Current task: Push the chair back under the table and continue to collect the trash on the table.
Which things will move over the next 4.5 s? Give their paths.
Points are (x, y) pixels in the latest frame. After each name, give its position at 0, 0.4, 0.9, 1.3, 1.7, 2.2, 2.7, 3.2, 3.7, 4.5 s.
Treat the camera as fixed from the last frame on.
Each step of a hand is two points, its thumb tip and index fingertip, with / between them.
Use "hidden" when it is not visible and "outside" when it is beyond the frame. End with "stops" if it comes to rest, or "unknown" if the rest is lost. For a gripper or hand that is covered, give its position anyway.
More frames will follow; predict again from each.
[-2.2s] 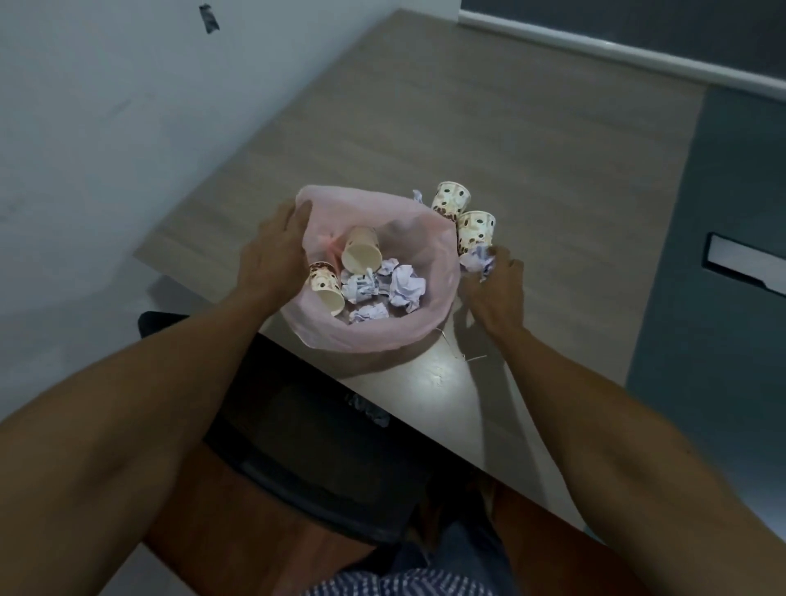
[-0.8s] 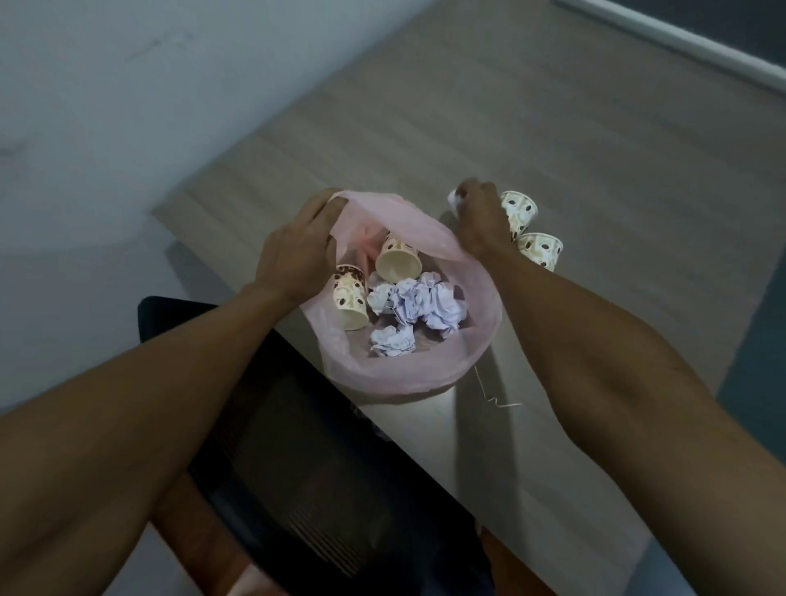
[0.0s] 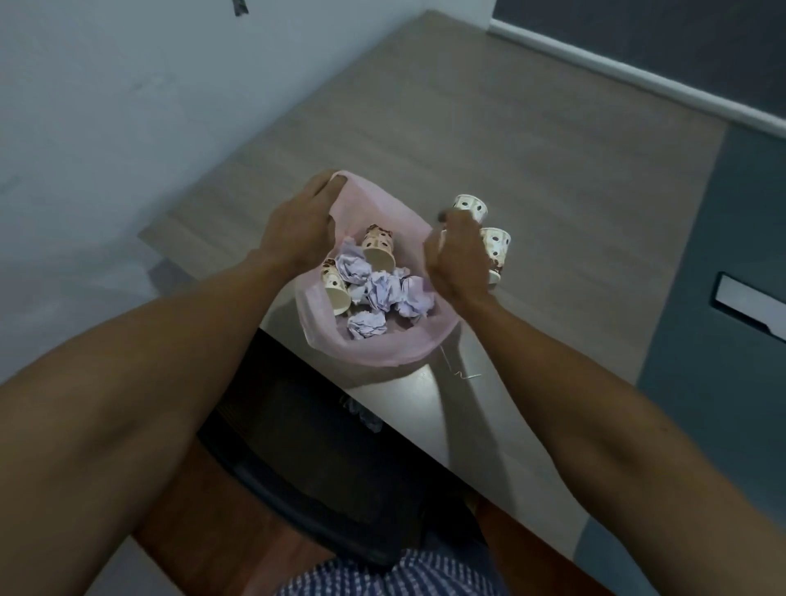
pink plastic bag: (375, 273) (378, 276) (371, 267) (379, 265) (380, 266) (377, 264) (378, 260) (374, 268) (394, 255) (585, 316)
crumpled paper ball: (383, 290) (383, 290) (383, 290) (383, 290) (383, 290) (383, 290) (383, 290) (383, 290) (388, 295) (603, 374)
patterned paper cup: (495, 251) (491, 247) (388, 250) (382, 239) (412, 242) (412, 242) (412, 242) (412, 242) (425, 269) (663, 356)
patterned paper cup: (469, 209) (469, 209) (469, 209) (469, 209) (466, 215) (453, 164) (338, 236) (349, 234) (360, 245) (587, 311)
left hand: (321, 219)/(340, 179) (335, 216)/(339, 180) (319, 207)/(344, 163) (336, 205)/(355, 162) (336, 199)/(350, 162) (316, 204)/(347, 160) (308, 189)/(324, 162) (328, 249)/(329, 193) (330, 254)/(332, 183) (519, 309)/(560, 226)
right hand: (436, 231)/(442, 219) (474, 262)/(511, 256) (396, 278)/(410, 248) (396, 245)/(412, 237) (454, 222)/(489, 232) (438, 197)/(473, 173) (361, 258)/(356, 233) (436, 252)/(459, 230) (496, 224)/(489, 232) outside/(773, 338)

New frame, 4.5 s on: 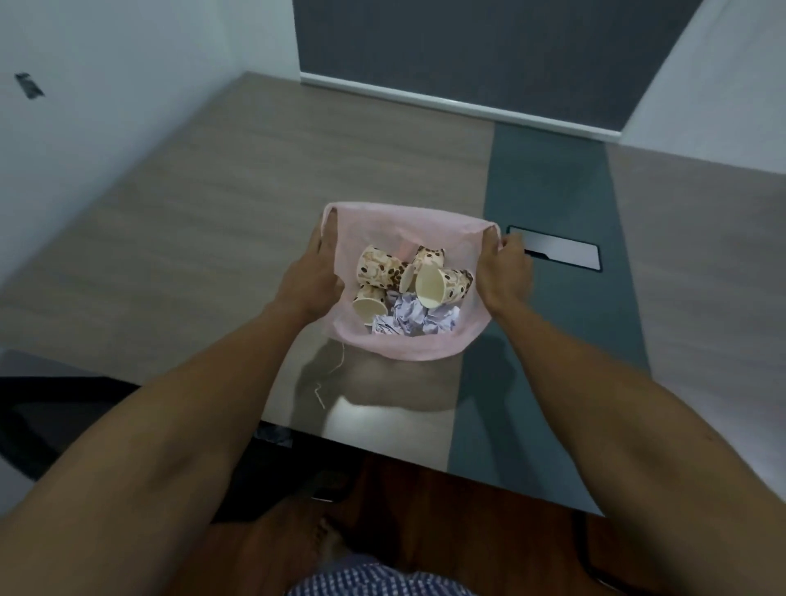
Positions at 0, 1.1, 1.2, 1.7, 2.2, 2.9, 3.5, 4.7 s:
pink plastic bag: (410, 280) (440, 317) stops
patterned paper cup: (442, 285) (485, 320) stops
patterned paper cup: (381, 268) (405, 293) stops
black mesh chair: (86, 424) (86, 424) (86, 424) (186, 497) (137, 524) outside outside (34, 499)
crumpled paper ball: hidden hidden hidden hidden hidden outside outside (167, 527)
crumpled paper ball: hidden hidden hidden hidden hidden outside outside (163, 502)
left hand: (332, 282)/(333, 210) (310, 352)/(298, 328) (266, 371)/(251, 341) (69, 475)/(21, 460) (4, 488)/outside outside outside (194, 517)/(150, 532)
right hand: (496, 230)/(499, 251) (439, 309)/(435, 298) (403, 331)/(398, 316) (313, 493)/(294, 448) (267, 526)/(272, 514) outside outside (191, 497)/(161, 483)

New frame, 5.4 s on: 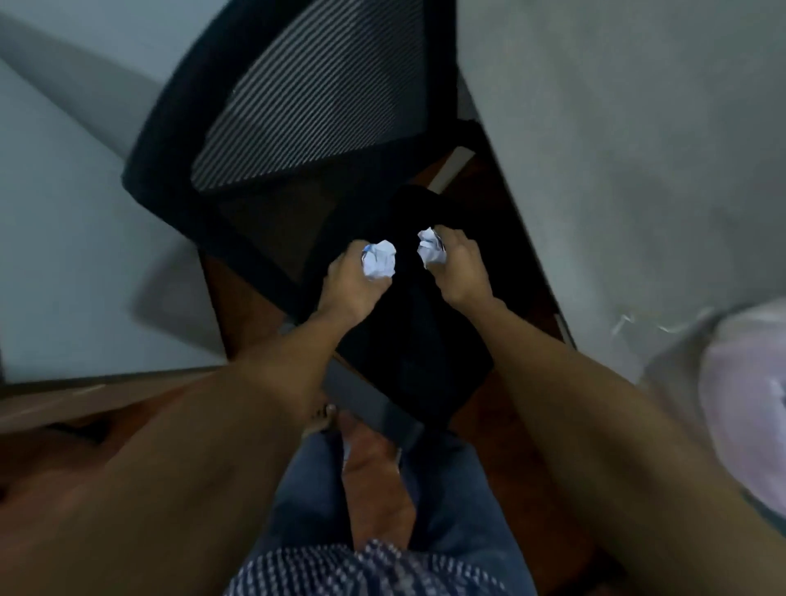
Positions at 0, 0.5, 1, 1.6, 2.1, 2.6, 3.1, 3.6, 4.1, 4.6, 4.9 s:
black mesh chair: (325, 172) (325, 172) (325, 172) (325, 172) (325, 172) (336, 156) (336, 148) (341, 145) (371, 200) (447, 248) (472, 252)
crumpled paper ball: (378, 258) (579, 277) outside outside outside hidden hidden hidden hidden hidden hidden
crumpled paper ball: (430, 246) (686, 341) outside outside outside hidden hidden hidden hidden hidden hidden
left hand: (389, 279)/(374, 257) (580, 314)/(566, 263) outside outside (698, 132)/(688, 110) outside outside outside (329, 19)/outside (437, 91)/(379, 5) (475, 92)/(416, 16)
right hand: (431, 259)/(431, 238) (677, 350)/(685, 355) outside outside outside (414, 232)/(481, 179) (211, 283)/(297, 179) (220, 267)/(279, 179) (356, 322)/(367, 245) (511, 365)/(531, 356) (545, 356)/(573, 353)

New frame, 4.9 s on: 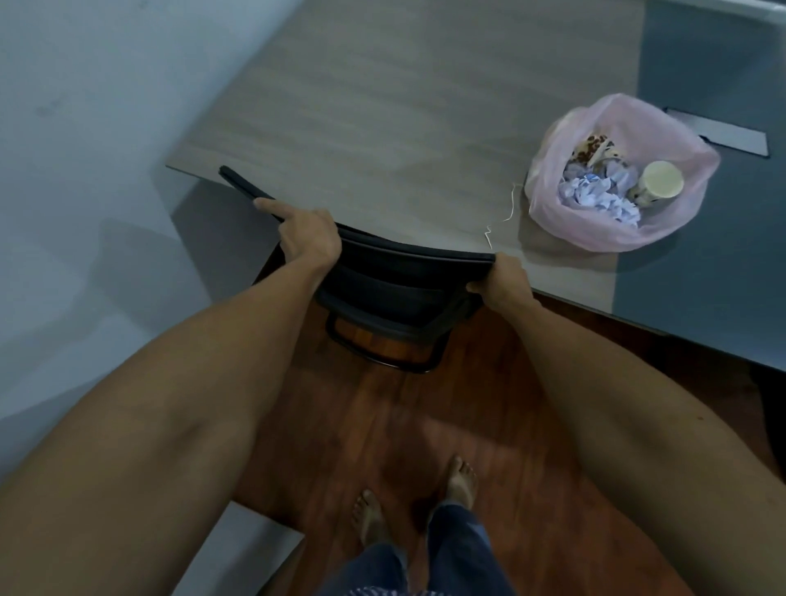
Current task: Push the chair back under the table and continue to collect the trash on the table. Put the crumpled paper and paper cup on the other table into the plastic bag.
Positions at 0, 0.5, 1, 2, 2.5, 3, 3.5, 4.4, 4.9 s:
pink plastic bag: (620, 175) (620, 175) (620, 175) (596, 181) (603, 147) (511, 63) (148, 157) outside outside
patterned paper cup: (657, 183) (657, 183) (657, 183) (657, 183) (638, 186) (564, 107) (284, 206) outside outside
patterned paper cup: (594, 151) (594, 151) (594, 151) (594, 151) (613, 121) (519, 35) (95, 135) outside outside
black mesh chair: (383, 280) (384, 279) (403, 270) (403, 270) (403, 270) (403, 270) (403, 270) (403, 270) hidden
left hand: (308, 211)/(247, 206) (315, 206)/(266, 195) (490, 202)/(469, 178) (572, 180)/(543, 180) (570, 153)/(559, 98) (459, 86)/outside outside unknown
right hand: (471, 290)/(480, 275) (481, 283)/(489, 271) (610, 219)/(621, 220) (678, 134)/(672, 119) (717, 99)/(715, 46) outside outside outside outside

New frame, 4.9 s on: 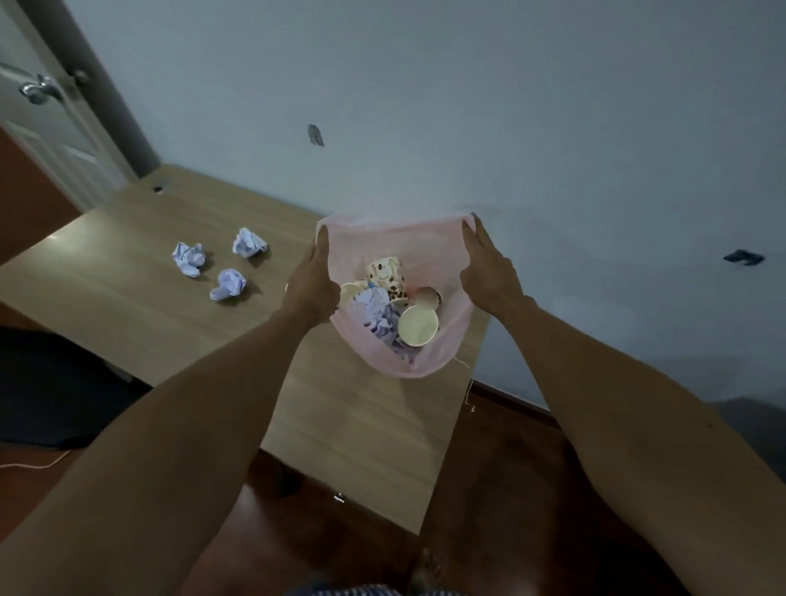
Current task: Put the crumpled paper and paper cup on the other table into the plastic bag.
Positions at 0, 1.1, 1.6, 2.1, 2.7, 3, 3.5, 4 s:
pink plastic bag: (397, 292) (354, 261) (355, 259) (359, 259) (324, 245) (272, 232) (265, 239) (260, 236)
patterned paper cup: (418, 326) (368, 293) (368, 293) (368, 293) (340, 283) (285, 264) stops
patterned paper cup: (387, 276) (363, 226) (363, 226) (363, 226) (339, 224) (283, 210) (266, 213) (266, 213)
patterned paper cup: hidden (294, 296) (366, 240) (389, 261) (359, 255) (306, 240) (294, 236) (294, 236)
crumpled paper ball: (228, 285) (228, 285) (228, 285) (228, 285) (228, 285) (228, 285) (230, 281) (200, 248)
left hand: (325, 287)/(325, 224) (301, 305)/(303, 276) (362, 253)/(357, 230) (347, 255)/(344, 242) (289, 253)/(289, 226) (239, 243)/(240, 215) (224, 285)/(217, 258) (187, 256)/(178, 239)
right hand: (476, 274)/(469, 223) (416, 286)/(425, 233) (417, 277)/(427, 228) (418, 283)/(427, 233) (383, 264)/(388, 213) (333, 248)/(334, 197) (331, 252)/(332, 203) (326, 254)/(324, 203)

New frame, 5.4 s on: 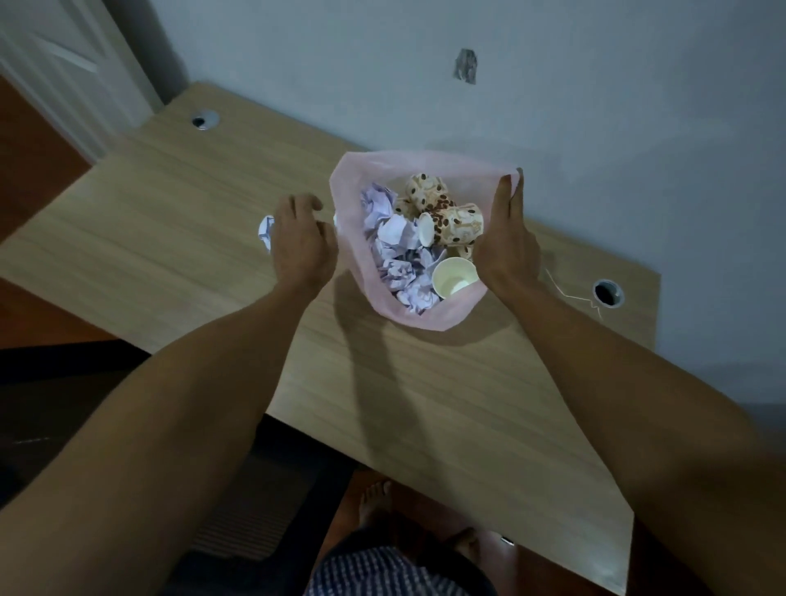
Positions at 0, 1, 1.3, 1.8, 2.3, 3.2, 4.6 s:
pink plastic bag: (422, 237) (430, 235) (431, 238) (471, 226) (465, 229) (459, 230) (507, 241)
patterned paper cup: (454, 278) (454, 278) (454, 278) (489, 264) (489, 269) (489, 269) hidden
patterned paper cup: (429, 193) (429, 193) (429, 193) (467, 193) (473, 197) hidden hidden
patterned paper cup: (452, 226) (452, 226) (452, 226) (492, 224) (496, 220) (496, 220) hidden
crumpled paper ball: (377, 205) (377, 205) (377, 205) (417, 202) (419, 202) hidden hidden
crumpled paper ball: (268, 232) (392, 216) (403, 238) (444, 236) (444, 248) hidden hidden
crumpled paper ball: (342, 211) (342, 211) (342, 211) (342, 211) (354, 213) (454, 198) (497, 202)
left hand: (317, 227)/(314, 209) (396, 249)/(392, 214) (405, 247)/(390, 217) (388, 230)/(391, 187) (370, 229)/(362, 198) (452, 206)/(440, 192) (418, 125)/(421, 114)
right hand: (495, 245)/(506, 182) (502, 237)/(524, 175) (508, 244)/(527, 181) (547, 235)/(576, 174) (527, 234)/(553, 179) (524, 241)/(543, 175) (683, 211)/(720, 165)

